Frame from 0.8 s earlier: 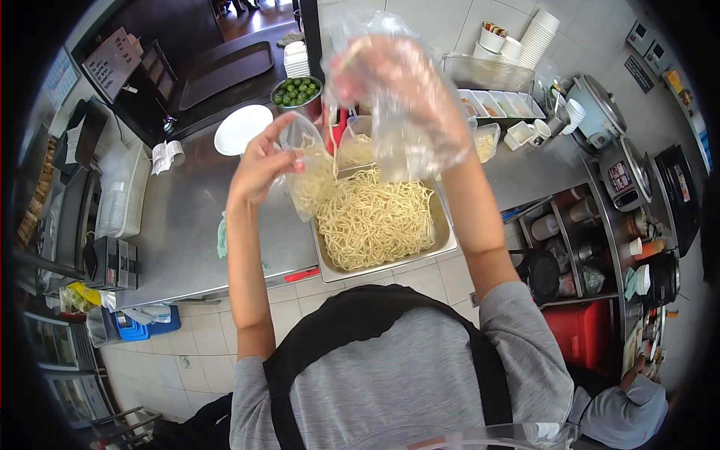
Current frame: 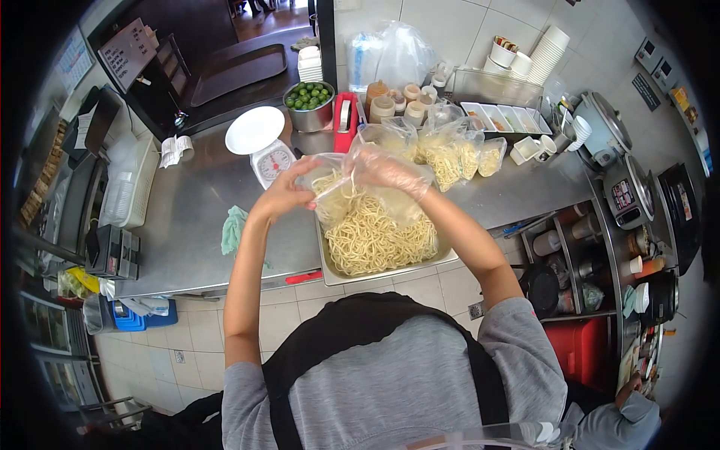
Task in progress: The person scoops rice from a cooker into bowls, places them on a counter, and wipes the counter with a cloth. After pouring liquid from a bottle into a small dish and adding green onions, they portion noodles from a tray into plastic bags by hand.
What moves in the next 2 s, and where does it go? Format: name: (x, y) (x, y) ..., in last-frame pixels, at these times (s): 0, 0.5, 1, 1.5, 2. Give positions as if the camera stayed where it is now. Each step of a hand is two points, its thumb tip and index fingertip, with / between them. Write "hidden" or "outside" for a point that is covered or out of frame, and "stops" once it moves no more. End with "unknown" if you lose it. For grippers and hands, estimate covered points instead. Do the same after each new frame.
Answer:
clear plastic bag of noodles: (332, 191) (337, 185) (325, 177) (311, 173) (301, 165)
small bunch of noodle strands: (344, 180) (330, 121) (325, 142) (320, 101) hidden
left hand: (310, 194)/(318, 160) (330, 176)/(321, 145) (317, 166)/(307, 132) (305, 169)/(301, 136) (280, 148)/(282, 116)
right hand: (350, 177)/(346, 168) (336, 110)/(331, 106) (354, 159)/(336, 137) (327, 64)/(327, 59) (298, 96)/(288, 60)

